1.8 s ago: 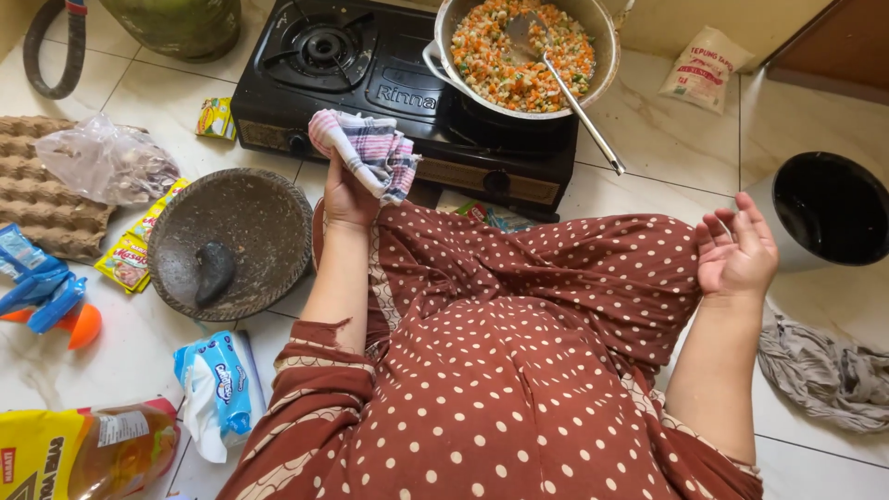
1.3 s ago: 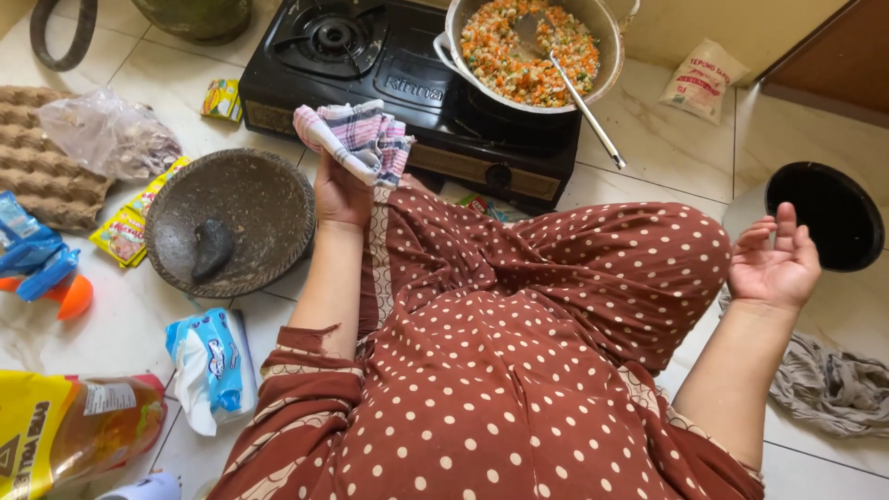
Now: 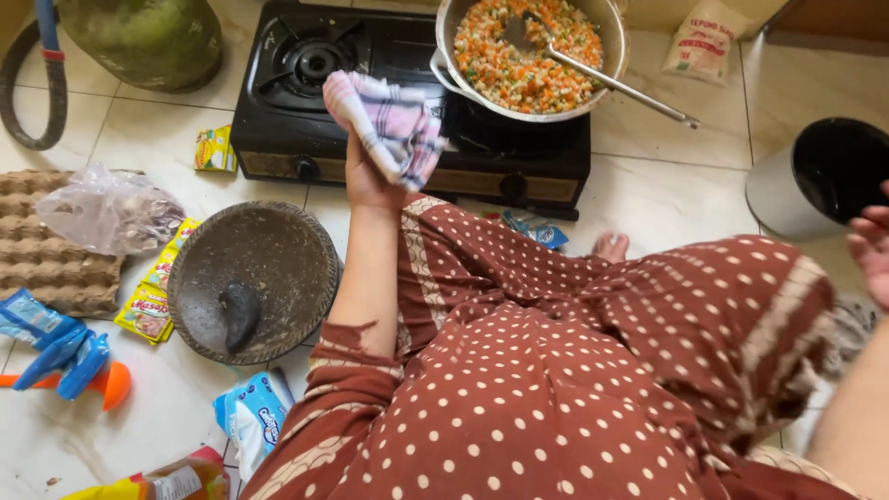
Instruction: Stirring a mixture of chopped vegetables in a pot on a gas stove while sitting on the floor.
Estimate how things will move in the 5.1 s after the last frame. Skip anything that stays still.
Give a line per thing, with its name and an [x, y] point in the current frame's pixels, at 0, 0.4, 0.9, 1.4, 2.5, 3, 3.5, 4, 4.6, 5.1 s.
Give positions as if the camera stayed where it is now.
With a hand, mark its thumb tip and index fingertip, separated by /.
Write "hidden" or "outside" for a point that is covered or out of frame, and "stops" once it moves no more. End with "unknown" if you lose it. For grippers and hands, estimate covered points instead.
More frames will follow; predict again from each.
long metal slotted spatula: [600, 76] [600, 76] [578, 80] [602, 45] [588, 68] [613, 50] [604, 84] [598, 19] [621, 69] [580, 110]
pink and white checkered cloth: [388, 128] [377, 153] [389, 152] [439, 110] [457, 96] [462, 90] [461, 88] [454, 82] [441, 101] [428, 156]
left hand: [355, 126]/[384, 100] [345, 141]/[367, 129] [359, 138]/[375, 137] [421, 96]/[429, 98] [447, 83]/[445, 93] [458, 81]/[455, 85] [458, 80]/[455, 86] [455, 75]/[448, 76] [428, 92]/[429, 91] [410, 148]/[409, 142]
right hand: [880, 197]/[875, 176] [697, 110]/[714, 78] [636, 95]/[633, 92] [678, 35]/[671, 11] [648, 86]/[636, 59] [673, 50]/[661, 37] [659, 83]/[646, 72] [665, 20]/outside [686, 73]/[675, 49] [615, 92]/[608, 81]

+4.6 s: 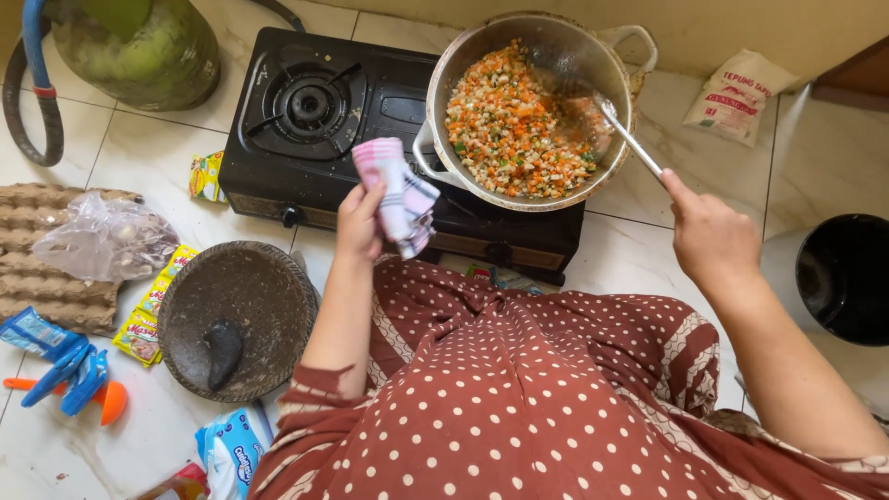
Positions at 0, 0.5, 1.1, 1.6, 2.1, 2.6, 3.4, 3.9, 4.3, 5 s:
long metal slotted spatula: [621, 131] [573, 161] [595, 140] [565, 148] [625, 84] [597, 153] [604, 115] [654, 100] [619, 146] [604, 150]
pink and white checkered cloth: [397, 194] [381, 256] [386, 252] [385, 254] [385, 254] stops
left hand: [381, 188]/[386, 178] [360, 249]/[360, 238] [366, 253]/[368, 236] [366, 255]/[367, 238] [368, 256]/[369, 237] [371, 254]/[373, 237] [370, 253]/[373, 236] [371, 254]/[371, 240] [378, 253]/[381, 236] [373, 252]/[376, 235]
right hand: [680, 204]/[671, 172] [600, 196]/[596, 175] [647, 216]/[637, 186] [628, 226]/[622, 195] [680, 162]/[678, 134] [635, 206]/[627, 185] [671, 187]/[662, 162] [715, 93]/[728, 89] [676, 166]/[655, 152] [651, 199]/[637, 179]

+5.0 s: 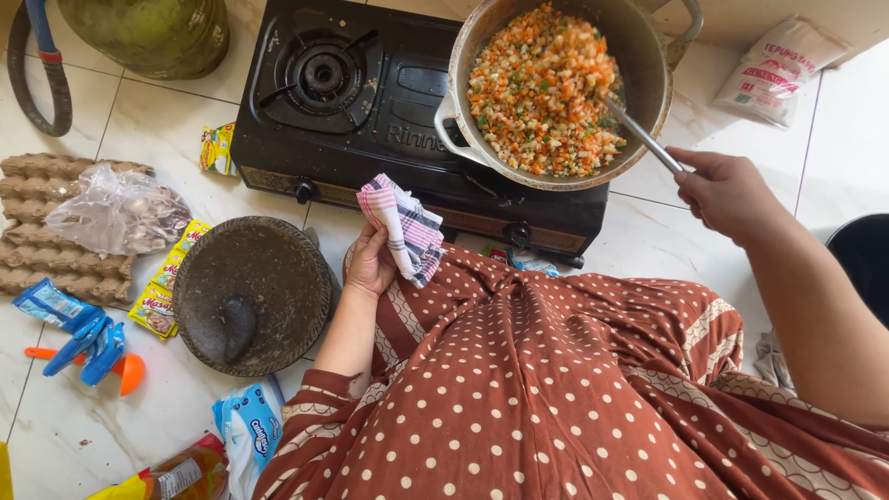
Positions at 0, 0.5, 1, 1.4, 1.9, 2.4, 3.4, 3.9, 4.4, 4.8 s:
long metal slotted spatula: [632, 125] [634, 62] [571, 109] [614, 97] [661, 108] [695, 116] [597, 153] [631, 111] [621, 97] [627, 157]
right hand: [680, 179]/[666, 158] [730, 133]/[718, 104] [653, 146]/[636, 120] [720, 106]/[695, 104] unknown

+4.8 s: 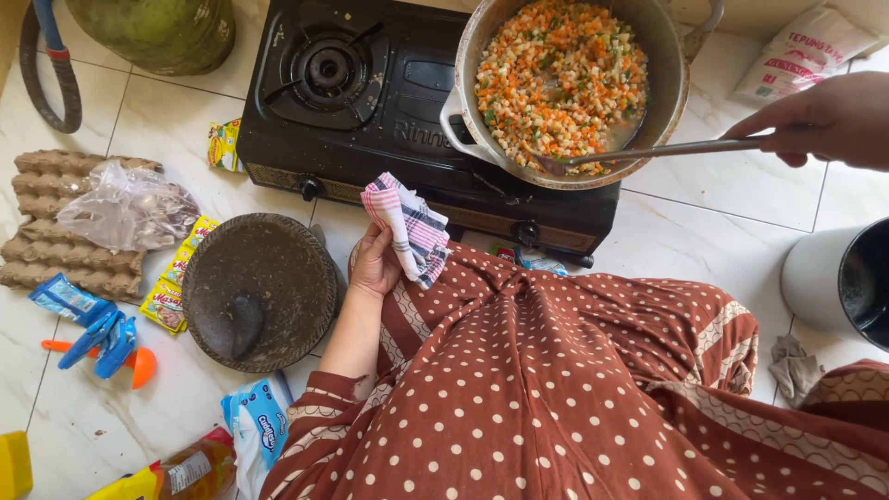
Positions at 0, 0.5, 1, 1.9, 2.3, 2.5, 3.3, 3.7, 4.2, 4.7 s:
long metal slotted spatula: [639, 153] [557, 134] [650, 123] [588, 99] [637, 140] [626, 164] [577, 117] [638, 96] [653, 137] [567, 123]
right hand: [771, 143]/[739, 145] [648, 185]/[623, 159] [741, 197]/[718, 182] [632, 175]/[625, 162] [737, 200]/[718, 188] [752, 175]/[734, 169] [643, 156]/[639, 140] [714, 162]/[702, 145] [779, 120]/[748, 116] [634, 160]/[616, 129]

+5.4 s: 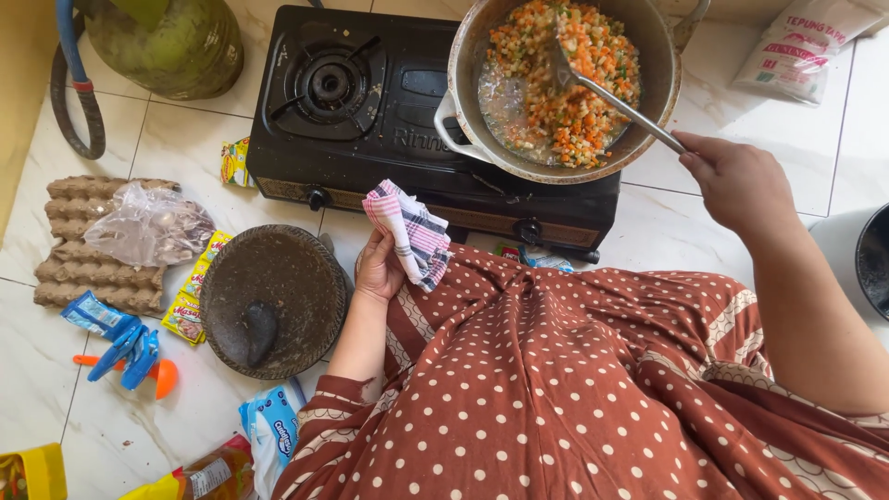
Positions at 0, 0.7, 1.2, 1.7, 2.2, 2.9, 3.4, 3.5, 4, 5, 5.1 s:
long metal slotted spatula: [611, 100] [655, 128] [603, 84] [568, 109] [564, 114] [569, 148] [581, 111] [595, 123] [559, 153] [610, 139] [590, 157]
right hand: [690, 157]/[680, 142] [709, 214]/[702, 185] [648, 170]/[646, 139] [619, 195]/[609, 152] [619, 205]/[608, 161] [633, 229]/[614, 184] [633, 180]/[622, 155] [648, 191]/[639, 168] [634, 213]/[615, 183] [721, 196]/[695, 171] [707, 192]/[678, 176]

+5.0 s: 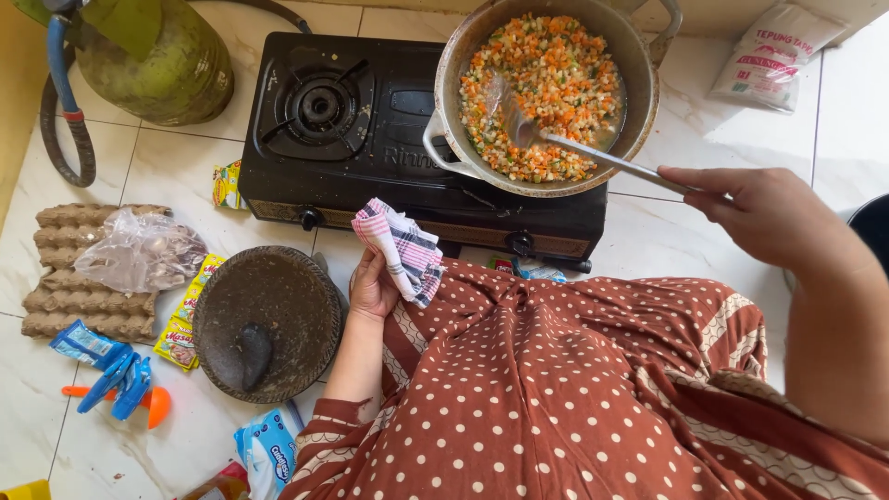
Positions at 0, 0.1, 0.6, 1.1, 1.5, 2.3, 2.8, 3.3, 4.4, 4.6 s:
long metal slotted spatula: [589, 153] [571, 170] [516, 124] [619, 113] [595, 159] [556, 117] [626, 112] [565, 103] [549, 136] [574, 148]
right hand: [696, 204]/[671, 181] [684, 201]/[656, 186] [593, 176]/[570, 145] [703, 174]/[685, 152] [718, 152]/[686, 151] [640, 169]/[620, 146] [692, 185]/[683, 159] [613, 185]/[603, 150] [624, 213]/[606, 172] [674, 193]/[646, 163]

